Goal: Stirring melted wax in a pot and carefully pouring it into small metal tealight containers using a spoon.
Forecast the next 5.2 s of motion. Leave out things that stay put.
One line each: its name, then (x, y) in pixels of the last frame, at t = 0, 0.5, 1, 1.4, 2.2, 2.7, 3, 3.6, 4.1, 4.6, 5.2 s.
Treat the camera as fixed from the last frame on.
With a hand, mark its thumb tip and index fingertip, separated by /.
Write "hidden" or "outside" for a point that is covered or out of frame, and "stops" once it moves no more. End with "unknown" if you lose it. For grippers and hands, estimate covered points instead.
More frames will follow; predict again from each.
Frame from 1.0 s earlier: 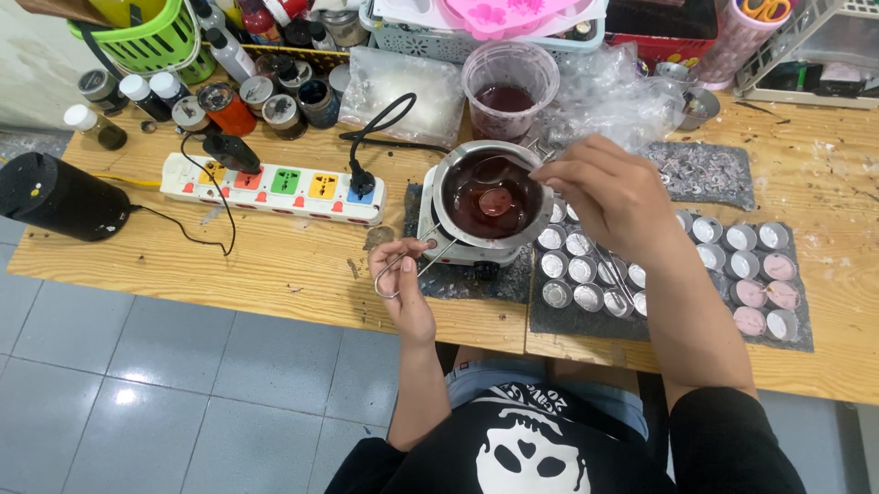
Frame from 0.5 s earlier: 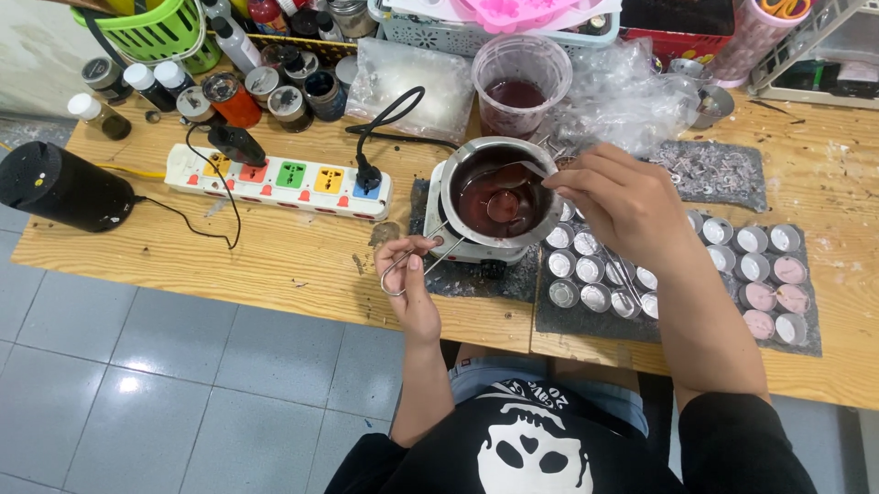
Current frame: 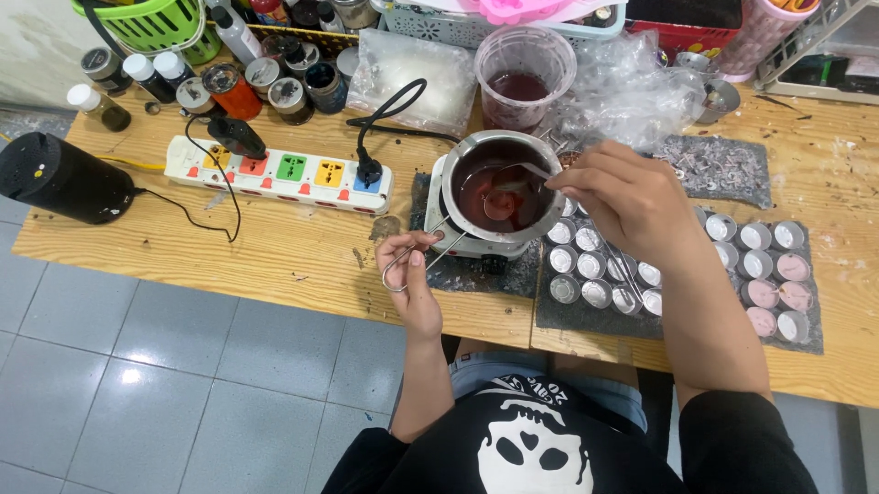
metal spoon: (530, 170) (532, 175) (526, 188) (518, 197) (521, 191) (525, 198) (519, 183) (535, 188) stops
steel melting pot with wire handle: (501, 187) (502, 187) (502, 186) (500, 187) (501, 189) (488, 188) (482, 187) (481, 183) (478, 178) (481, 186) (495, 186)
left hand: (416, 252)/(410, 238) (417, 252)/(411, 240) (416, 253)/(410, 241) (417, 254)/(411, 241) (415, 256)/(411, 243) (412, 261)/(403, 255) (415, 264)/(407, 262) (419, 266)/(410, 265) (412, 260)/(403, 257) (395, 241)/(359, 221) (459, 247)/(430, 232)
right hand: (564, 189)/(560, 178) (567, 164)/(561, 164) (564, 175)/(557, 181) (543, 221)/(540, 210) (546, 206)/(538, 196) (552, 209)/(541, 201) (541, 210)/(533, 198) (554, 201)/(546, 192) (554, 189)/(543, 181) stops

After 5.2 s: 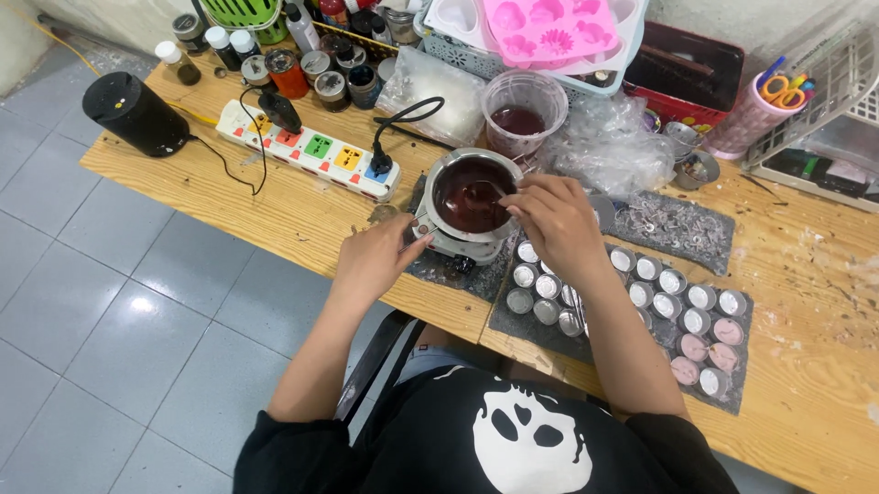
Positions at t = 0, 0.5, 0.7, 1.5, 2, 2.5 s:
metal spoon: (499, 193) (490, 200) (499, 208) (489, 196) (493, 185) (494, 214)

